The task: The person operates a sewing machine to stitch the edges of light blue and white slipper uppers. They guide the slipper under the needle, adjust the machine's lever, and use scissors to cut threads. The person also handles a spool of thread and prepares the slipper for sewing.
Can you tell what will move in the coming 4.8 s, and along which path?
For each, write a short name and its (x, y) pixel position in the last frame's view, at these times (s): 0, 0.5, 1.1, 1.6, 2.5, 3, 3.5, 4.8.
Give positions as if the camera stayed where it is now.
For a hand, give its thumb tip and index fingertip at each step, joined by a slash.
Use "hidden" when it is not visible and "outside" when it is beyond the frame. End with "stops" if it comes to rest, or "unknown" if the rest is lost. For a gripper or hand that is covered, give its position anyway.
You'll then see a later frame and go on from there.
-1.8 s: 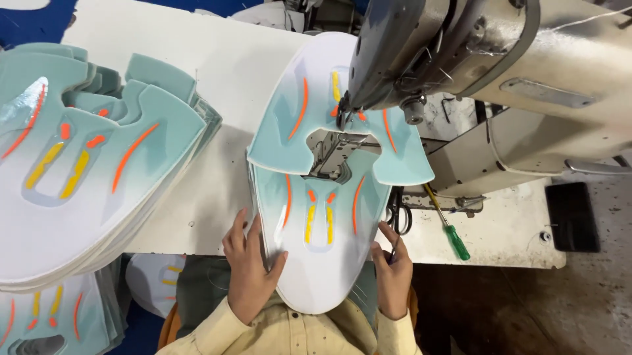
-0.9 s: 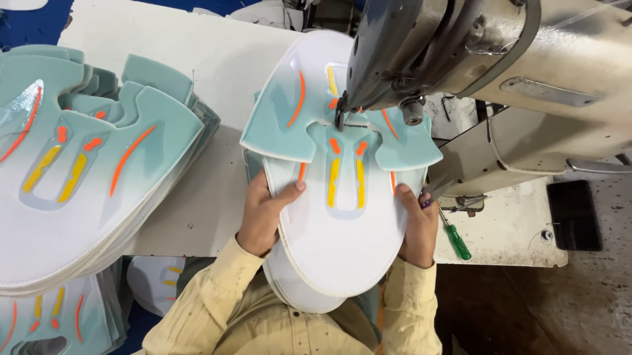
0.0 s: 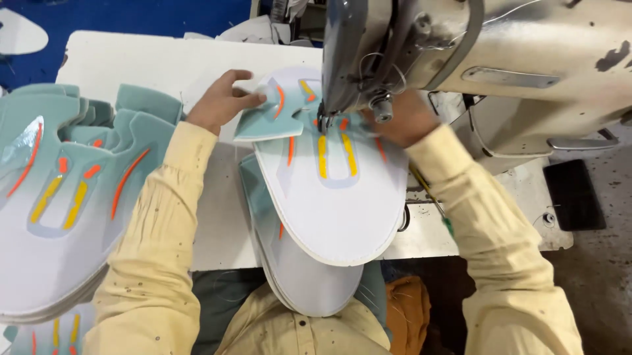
light blue and white slipper upper: (314, 97) (312, 63) (311, 66) (224, 49) (224, 49) hidden hidden hidden
light blue and white slipper upper: (336, 168) (336, 168) (336, 168) (325, 175) (322, 128) (332, 139) (333, 140) (316, 138)
small thread snips: hidden hidden hidden (399, 154) (404, 122) (371, 213) (395, 202) (418, 160)
left hand: (261, 96)/(249, 78) (262, 77)/(258, 43) (255, 73)/(248, 49) (275, 213)/(270, 183) (292, 158)/(286, 137) (313, 194)/(312, 183) (293, 173)/(296, 166) (252, 159)/(249, 142)
right hand: (374, 113)/(378, 101) (347, 96)/(340, 77) (339, 95)/(333, 76) (387, 153)/(396, 133) (373, 126)/(377, 117) (353, 203)/(363, 185) (374, 195)/(380, 171) (398, 154)/(395, 159)

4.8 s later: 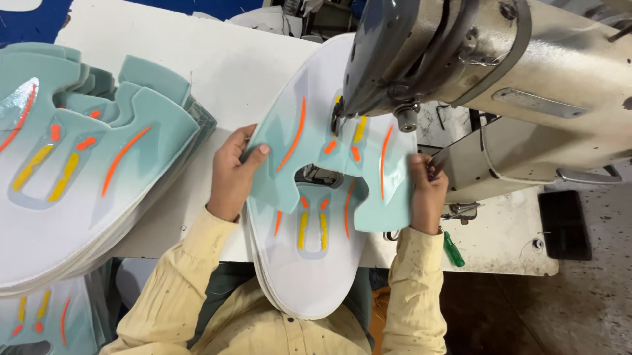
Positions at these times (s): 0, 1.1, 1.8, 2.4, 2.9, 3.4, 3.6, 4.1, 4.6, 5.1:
light blue and white slipper upper: (344, 133) (333, 97) (333, 97) (329, 89) (346, 49) (343, 47) (341, 57) (335, 53) (279, 49) (279, 49)
light blue and white slipper upper: (313, 235) (333, 215) (344, 173) (353, 161) (353, 161) (353, 161) (353, 161) (353, 161) (349, 159) (342, 151)
small thread snips: (433, 168) (417, 216) (427, 167) hidden hidden hidden hidden hidden (428, 146) (424, 149)
left hand: (267, 147)/(264, 129) (288, 210)/(285, 184) (302, 162)/(299, 145) (284, 87)/(276, 56) (287, 69)/(283, 31) (284, 65)/(277, 28) (284, 66)/(279, 29) (276, 58)/(270, 26) (292, 185)/(295, 161) (310, 188)/(303, 161)
right hand: (413, 160)/(409, 164) (385, 211)/(386, 197) (394, 164)/(392, 159) (380, 117)/(393, 104) (384, 103)/(382, 84) (370, 96)/(362, 84) (357, 97)/(354, 85) (356, 93)/(351, 83) (409, 149)/(409, 129) (386, 149)/(392, 136)

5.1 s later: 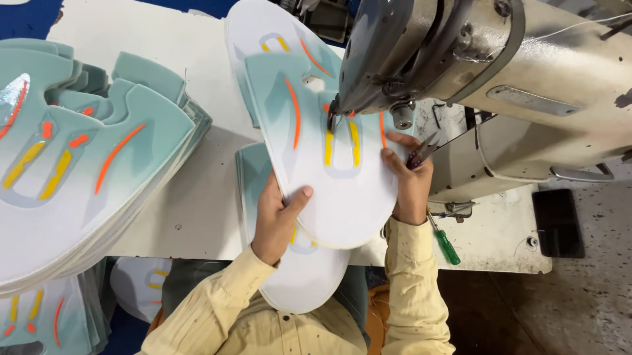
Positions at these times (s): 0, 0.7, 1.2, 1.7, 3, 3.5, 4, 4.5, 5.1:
light blue and white slipper upper: (342, 153) (350, 126) (362, 137) (360, 140) (346, 131) (334, 105) stops
light blue and white slipper upper: (301, 268) (301, 268) (301, 268) (301, 268) (301, 268) (310, 236) (335, 220) (337, 188) (345, 160)
small thread snips: (423, 151) (423, 146) (392, 235) (399, 214) hidden (367, 267) (418, 233) (418, 200) hidden
left hand: (309, 189)/(302, 162) (309, 143)/(308, 126) (309, 180)/(310, 166) (300, 161)/(303, 148) (263, 140)/(261, 124) (273, 255)/(247, 219) (286, 216)/(279, 178) (291, 182)/(287, 156) (225, 92)/(229, 84)
right hand: (385, 151)/(391, 138) (392, 142)/(398, 137) (368, 223)/(366, 211) (379, 203)/(388, 185) (420, 165)/(407, 163) (352, 261)/(363, 245) (383, 225)/(383, 206) (386, 195)/(389, 184) (463, 120)/(453, 122)

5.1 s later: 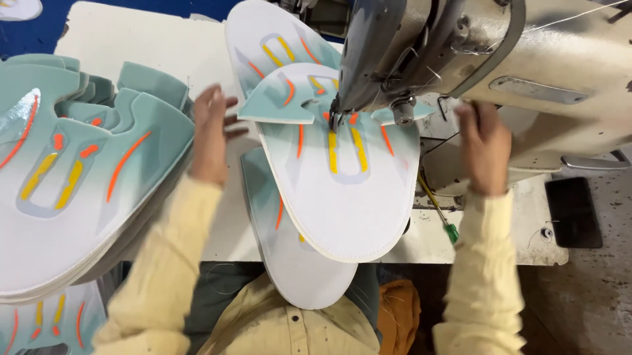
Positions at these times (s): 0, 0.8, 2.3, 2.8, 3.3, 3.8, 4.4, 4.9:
light blue and white slipper upper: (321, 89) (309, 36) (245, 32) stops
light blue and white slipper upper: (346, 160) (346, 160) (350, 134) (351, 134) (343, 155) (339, 133) (327, 107) (327, 107)
light blue and white slipper upper: (304, 271) (304, 271) (304, 271) (304, 271) (304, 271) (304, 271) (310, 235) (341, 224)
small thread snips: hidden hidden (384, 210) (409, 204) (430, 221) (425, 167) (381, 246) (408, 229)
left hand: (221, 96)/(226, 88) (265, 52)/(256, 23) (313, 183)/(310, 162) (300, 156)/(305, 148) (280, 204)/(275, 182) (263, 152)/(257, 132) (276, 250)/(249, 218) (280, 210)/(260, 171)
right hand: (462, 111)/(453, 114) (369, 101)/(368, 94) (357, 200)/(369, 181) (383, 193)/(390, 171) (410, 205)/(409, 194) (405, 158)/(403, 157) (356, 245)/(365, 235) (387, 223)/(365, 202)

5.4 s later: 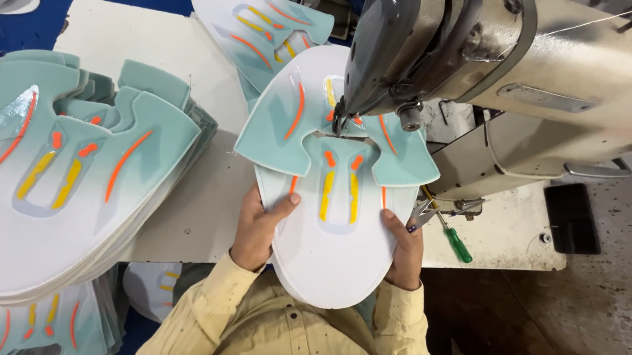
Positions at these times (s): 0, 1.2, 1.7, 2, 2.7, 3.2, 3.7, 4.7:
light blue and white slipper upper: (336, 101) (338, 54) (308, 28) (256, 22) stops
light blue and white slipper upper: (340, 202) (351, 163) (351, 163) (350, 164) (352, 128) (359, 121) (364, 136) (352, 156)
small thread snips: (420, 216) hidden hidden (429, 159) (431, 130) (423, 175) (427, 179) (433, 188)
left hand: (296, 197)/(294, 175) (291, 72)/(293, 38) (273, 61)/(255, 27) (295, 189)/(291, 161) (317, 157)/(312, 135) (308, 160)/(308, 142) (319, 173)/(321, 162) (270, 192)/(268, 167)
right hand: (387, 212)/(387, 194) (374, 107)/(370, 90) (391, 105)/(397, 93) (403, 155)/(414, 133) (399, 129)/(401, 122) (387, 168)/(394, 158) (424, 189)/(427, 169) (417, 182)/(423, 176)

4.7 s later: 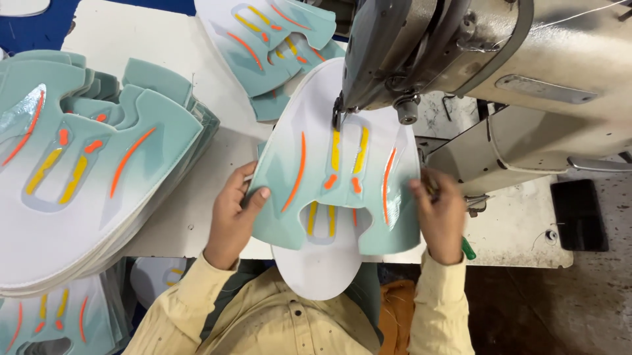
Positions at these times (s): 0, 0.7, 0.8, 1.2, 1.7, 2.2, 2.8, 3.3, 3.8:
light blue and white slipper upper: (348, 153) (340, 100) (329, 93) (329, 93) (329, 93) (329, 93) (329, 93) (348, 57) (274, 50)
light blue and white slipper upper: (321, 227) (321, 227) (321, 227) (308, 222) (328, 208) (341, 176) (350, 158) (350, 158) (335, 160)
small thread snips: (431, 187) (382, 249) (377, 256) (379, 235) (418, 223) (425, 186) hidden hidden hidden
left hand: (267, 189)/(266, 165) (240, 165)/(244, 154) (242, 200)/(239, 186) (275, 232)/(259, 202) (288, 203)/(291, 185) (302, 170)/(300, 151) (271, 62)/(257, 51) (288, 57)/(288, 24) (240, 169)/(239, 158)
right hand: (415, 181)/(420, 175) (398, 221)/(391, 216) (367, 246)/(373, 235) (357, 233)/(357, 221) (385, 219)/(383, 203) (395, 183)/(398, 165) (413, 103)/(416, 95) (369, 99)/(371, 82) (426, 162)/(430, 152)

